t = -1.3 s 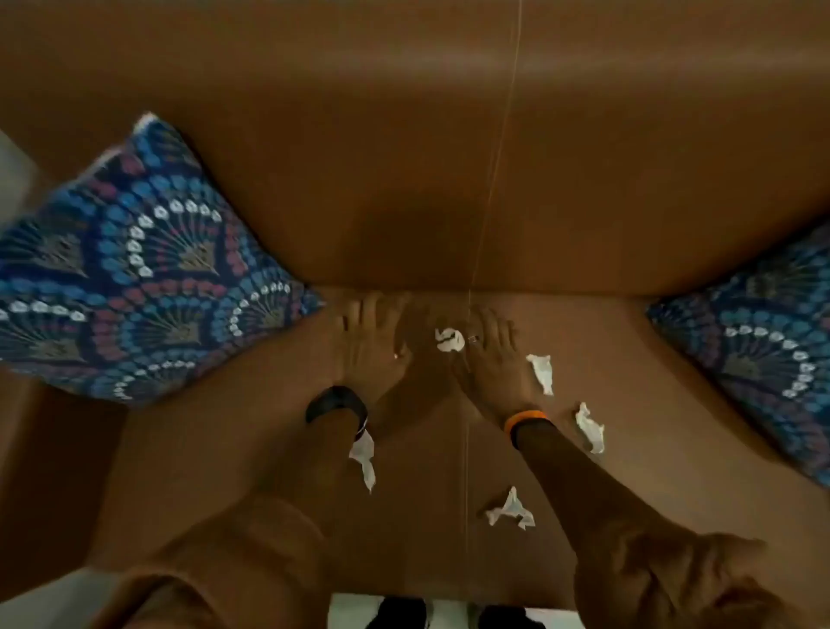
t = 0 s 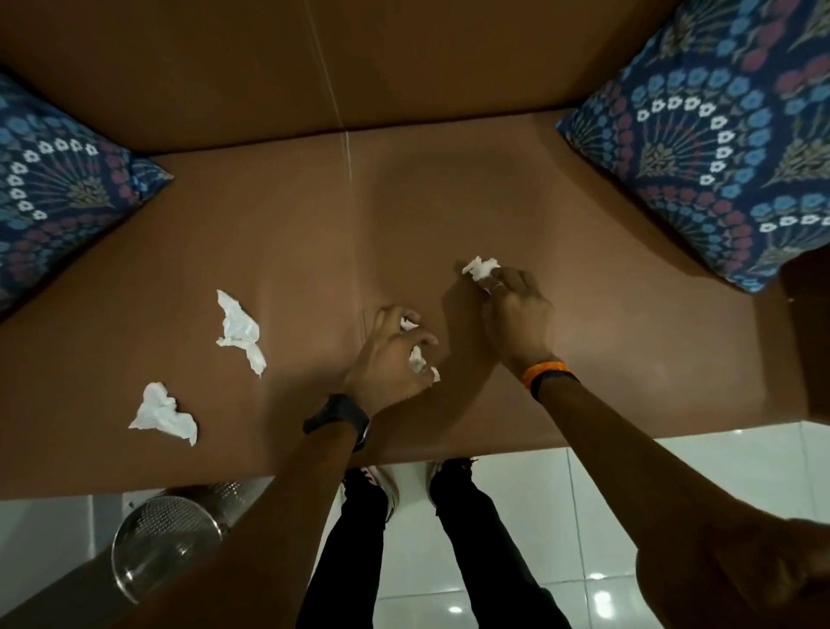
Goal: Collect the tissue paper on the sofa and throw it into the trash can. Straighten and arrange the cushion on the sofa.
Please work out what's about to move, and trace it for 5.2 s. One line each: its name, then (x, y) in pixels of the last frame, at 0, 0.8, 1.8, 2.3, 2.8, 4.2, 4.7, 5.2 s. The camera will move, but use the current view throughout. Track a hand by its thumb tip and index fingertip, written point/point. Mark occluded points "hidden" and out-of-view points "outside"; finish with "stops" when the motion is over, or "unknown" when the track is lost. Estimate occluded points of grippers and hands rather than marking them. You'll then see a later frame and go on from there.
crumpled white tissue: (418, 355) (130, 576) hidden hidden hidden hidden hidden hidden
crumpled white tissue: (481, 270) (124, 557) hidden hidden hidden hidden hidden hidden
long white tissue: (240, 331) (240, 331) (221, 320) (128, 493) (168, 528) hidden hidden hidden
crumpled white tissue: (163, 414) (163, 414) (164, 415) (116, 534) (152, 552) hidden hidden hidden
blue patterned cushion: (58, 188) (58, 188) (58, 188) (58, 188) hidden (95, 57) (39, 89) (39, 89)
blue patterned cushion: (720, 136) (720, 136) (720, 136) (720, 136) (720, 136) (720, 136) (720, 136) outside
left hand: (425, 365)/(432, 346) (172, 551)/(171, 536) (172, 424)/(154, 396) (111, 537)/(112, 528) (153, 555)/(138, 537) outside unknown
right hand: (500, 301)/(489, 281) (209, 544)/(194, 535) (196, 360)/(196, 349) (128, 511)/(117, 513) (167, 538)/(166, 528) (82, 183)/(167, 131) unknown

